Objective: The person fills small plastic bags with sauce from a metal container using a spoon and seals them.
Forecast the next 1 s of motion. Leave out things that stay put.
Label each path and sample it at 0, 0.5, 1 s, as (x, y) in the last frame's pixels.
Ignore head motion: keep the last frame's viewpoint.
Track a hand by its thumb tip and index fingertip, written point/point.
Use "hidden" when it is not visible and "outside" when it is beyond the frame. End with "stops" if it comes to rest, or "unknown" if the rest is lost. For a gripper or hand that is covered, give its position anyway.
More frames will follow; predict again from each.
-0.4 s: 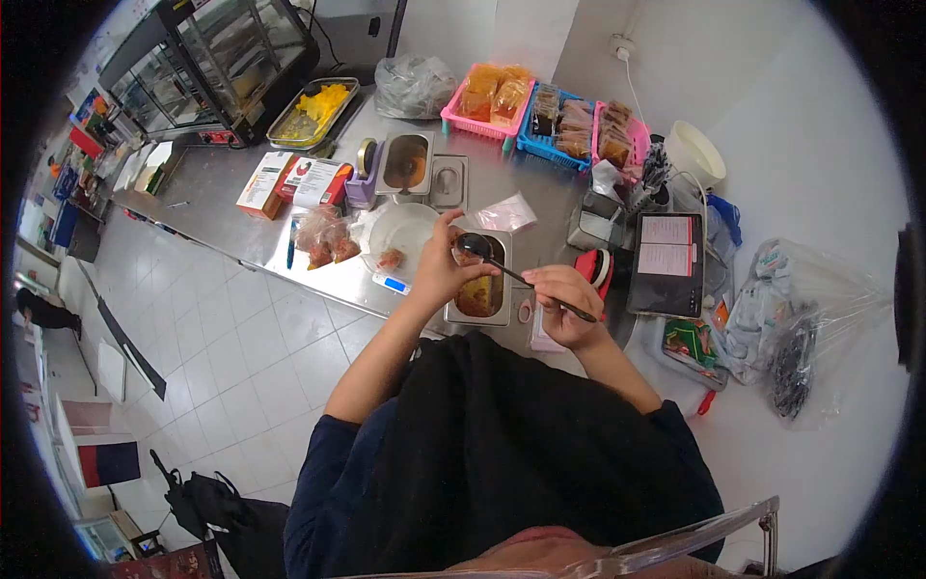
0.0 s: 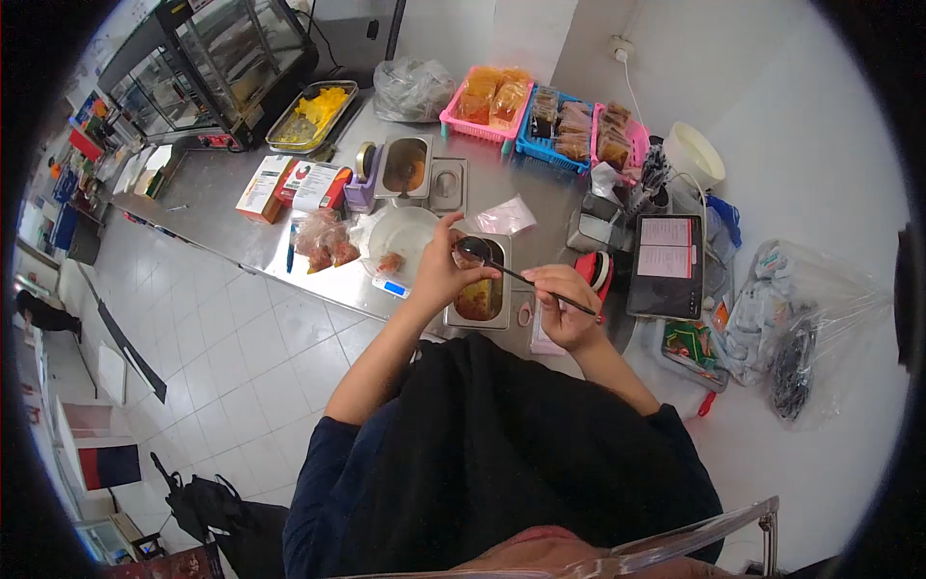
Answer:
black long-handled spoon: (518, 276) (543, 244) hidden
small clear plastic bag with sauce: (464, 256) (467, 252) (414, 230)
left hand: (496, 276)/(461, 213) (498, 276)/(465, 214) (439, 235)/(414, 193)
right hand: (537, 289)/(540, 280) (595, 257)/(588, 249) (539, 322)/(548, 297)

